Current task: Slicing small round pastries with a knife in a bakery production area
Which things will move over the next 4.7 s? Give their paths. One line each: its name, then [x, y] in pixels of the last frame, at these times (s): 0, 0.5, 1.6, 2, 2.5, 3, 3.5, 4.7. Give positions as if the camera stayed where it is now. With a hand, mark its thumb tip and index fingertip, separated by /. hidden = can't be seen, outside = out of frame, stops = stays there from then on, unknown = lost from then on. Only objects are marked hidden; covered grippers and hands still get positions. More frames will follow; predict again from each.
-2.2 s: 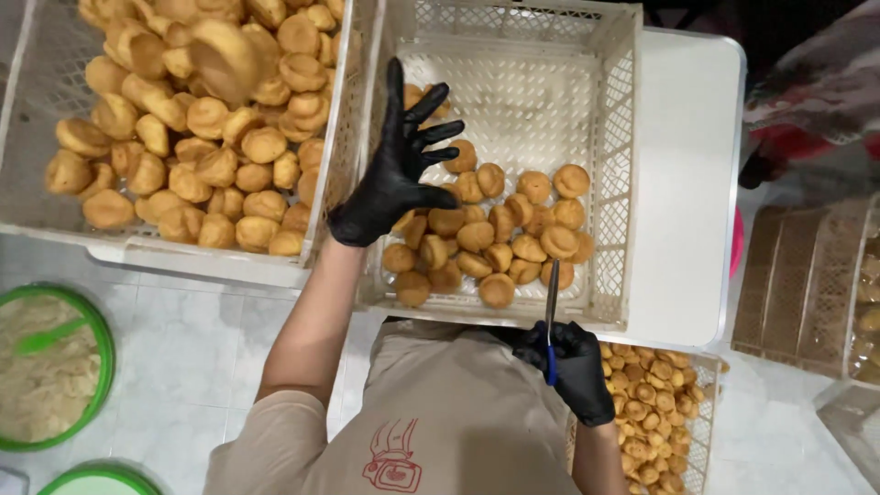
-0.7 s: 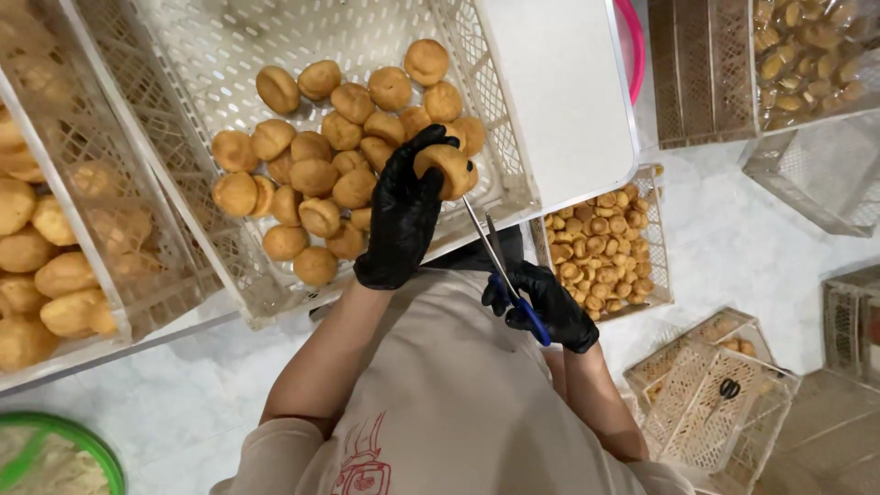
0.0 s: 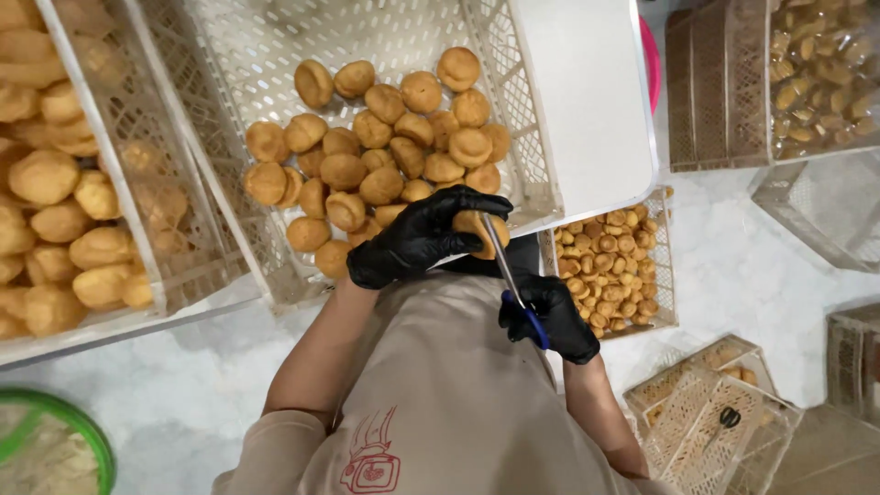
blue-handled scissors: [513, 289] [505, 272] [469, 286] [470, 293] [499, 265] [513, 255] [489, 276] [481, 253]
round golden pastry: hidden hidden [400, 198] [436, 241] outside hidden hidden hidden
round golden pastry: [470, 146] [470, 146] [470, 146] [470, 146] [470, 146] [460, 148] [448, 152] outside
left hand: [490, 244]/[497, 199] [330, 163]/[338, 104] [414, 203]/[416, 160] [447, 258]/[459, 218] [331, 205]/[260, 85] [473, 173]/[477, 131] [466, 183]/[427, 116] [349, 120]/[317, 49]
right hand: [506, 298]/[513, 303] [485, 294]/[497, 284] [479, 281]/[484, 273] [475, 277]/[479, 272] [490, 275]/[487, 275] [487, 298]/[503, 276] [481, 291]/[483, 276] [480, 262]/[475, 266]

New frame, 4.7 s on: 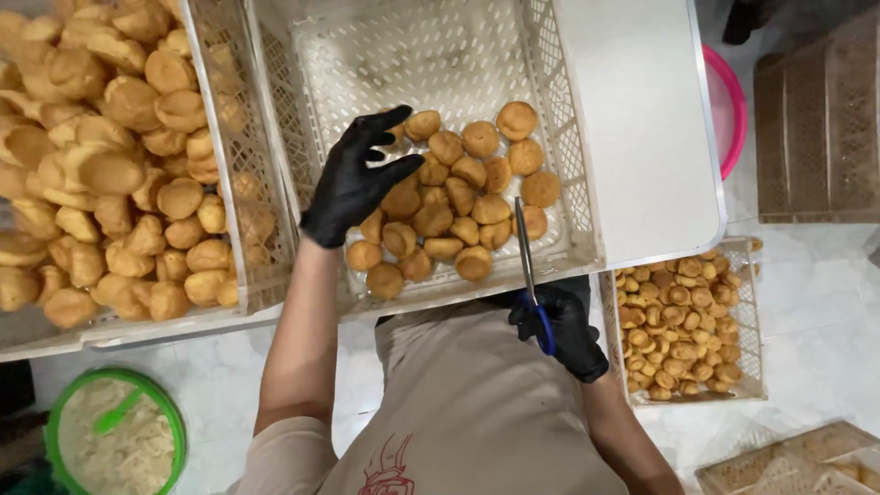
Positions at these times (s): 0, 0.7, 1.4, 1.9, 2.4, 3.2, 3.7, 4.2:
blue-handled scissors: [531, 289] [526, 288] [517, 300] [510, 301] [533, 294] [529, 282] [525, 283] [509, 301]
round golden pastry: hidden [428, 178] [471, 204] [492, 242] [130, 165] hidden hidden hidden
round golden pastry: [422, 125] [422, 125] [422, 125] [422, 125] [422, 125] [436, 127] [461, 147] [471, 197]
left hand: [416, 160]/[395, 102] [430, 185]/[426, 148] [488, 236]/[459, 174] [500, 276]/[472, 185] [337, 146]/[303, 87] [447, 142]/[436, 116] [470, 172]/[451, 112] [489, 233]/[468, 169]
right hand: [529, 297]/[524, 301] [537, 291]/[541, 303] [502, 346]/[503, 327] [511, 321]/[512, 320] [518, 315]/[528, 301] [524, 294]/[527, 295] [513, 311]/[515, 297] [510, 299]/[503, 305]

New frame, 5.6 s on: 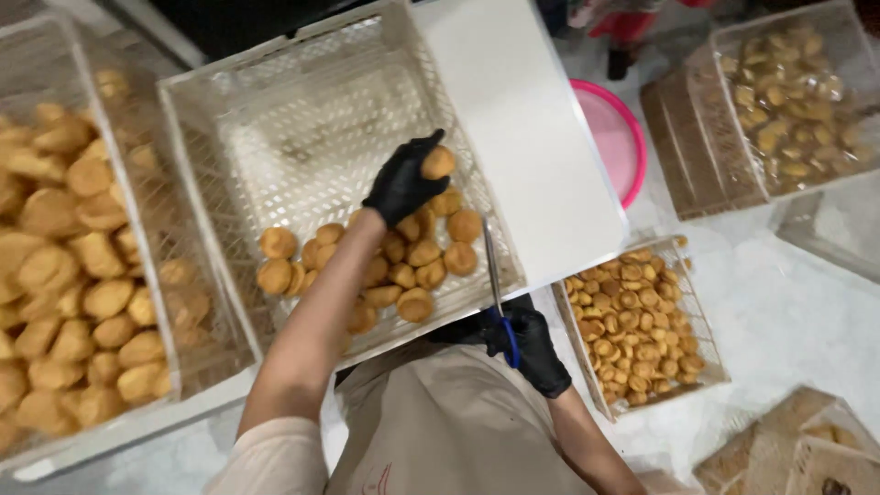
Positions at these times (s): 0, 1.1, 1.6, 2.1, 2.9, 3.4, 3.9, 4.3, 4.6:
blue-handled scissors: [498, 300] [473, 319] [493, 300] [487, 299] [463, 328] [458, 330] [485, 305] [482, 308] [476, 307]
round golden pastry: [437, 162] [445, 268] [112, 202] hidden hidden hidden hidden hidden hidden
round golden pastry: [381, 203] [381, 203] [381, 203] [392, 201] [393, 233] [417, 269] outside hidden hidden
round golden pastry: [340, 258] [340, 258] [340, 258] [340, 258] [340, 258] [340, 258] [340, 258] [340, 258] [356, 247]
left hand: [451, 183]/[443, 135] [454, 295]/[440, 227] [329, 220]/[261, 158] [392, 212]/[399, 181] [405, 241]/[388, 203] [425, 282]/[426, 248] [305, 223]/[217, 155] [352, 242]/[332, 229] [374, 263]/[362, 232]
right hand: [501, 311]/[500, 318] [468, 346]/[470, 339] [486, 318]/[488, 323] [488, 307]/[486, 318] [453, 352]/[456, 352] [467, 336]/[467, 347] [486, 322]/[477, 323] [481, 314]/[481, 325] [479, 313]/[480, 327]

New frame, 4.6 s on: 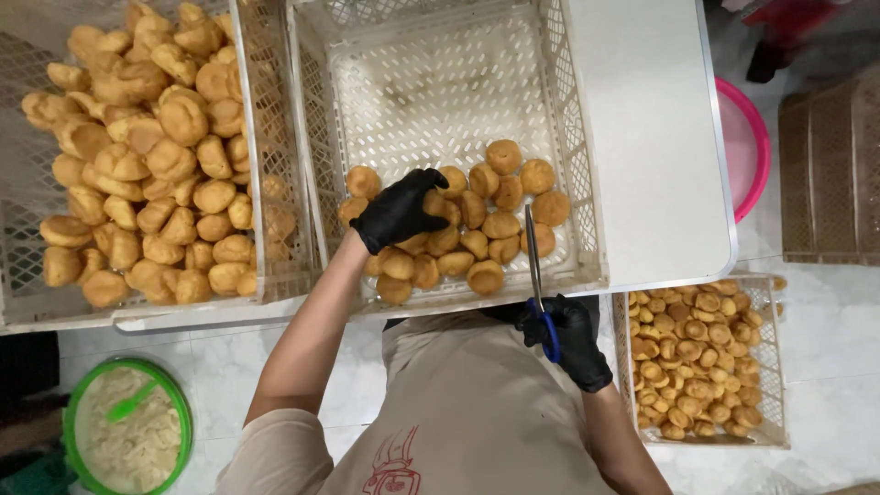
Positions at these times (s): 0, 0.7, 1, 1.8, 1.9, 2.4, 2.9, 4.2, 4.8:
blue-handled scissors: [538, 293] [521, 297] [515, 310] [526, 313] [517, 314] [498, 319] [497, 321] [518, 310] [510, 320]
round golden pastry: [435, 203] [483, 222] [478, 222] [459, 224] [454, 227] [445, 215] [471, 250] hidden hidden
round golden pastry: [363, 182] [363, 182] [363, 182] [363, 182] [363, 182] [363, 182] [363, 182] [439, 201] [465, 220]
left hand: [448, 224]/[443, 190] [491, 235]/[490, 203] [463, 215]/[450, 138] [462, 203]/[472, 172] [448, 201]/[460, 177] [440, 200]/[446, 184] [491, 265]/[492, 235] [461, 225]/[441, 164] [484, 256]/[468, 192]
right hand: [540, 301]/[536, 314] [503, 330]/[502, 314] [492, 352]/[505, 335] [512, 327]/[511, 327] [506, 341]/[502, 332] [492, 328]/[492, 338] [484, 344]/[490, 347] [507, 342]/[501, 332] [510, 312]/[514, 330]

